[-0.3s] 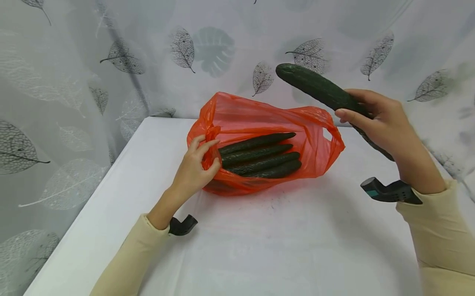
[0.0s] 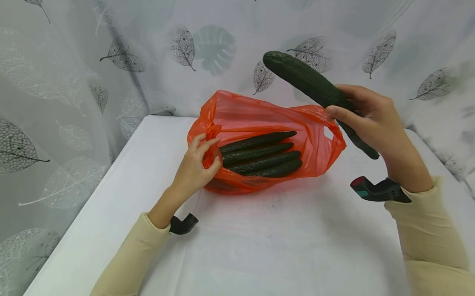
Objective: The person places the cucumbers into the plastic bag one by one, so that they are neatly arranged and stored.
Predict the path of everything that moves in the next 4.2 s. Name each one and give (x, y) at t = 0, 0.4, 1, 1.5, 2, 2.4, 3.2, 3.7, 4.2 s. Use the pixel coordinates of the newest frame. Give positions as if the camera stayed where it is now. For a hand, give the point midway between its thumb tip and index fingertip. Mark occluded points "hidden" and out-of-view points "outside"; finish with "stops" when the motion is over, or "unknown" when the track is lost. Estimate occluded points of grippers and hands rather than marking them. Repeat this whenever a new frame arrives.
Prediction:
dark green cucumber: (326, 95) (292, 95) (259, 119) (262, 128) (259, 133) (252, 132) (253, 137) (250, 134) (249, 131)
right hand: (329, 102) (299, 103) (262, 120) (265, 128) (261, 133) (252, 133) (240, 142) (237, 137) (235, 135)

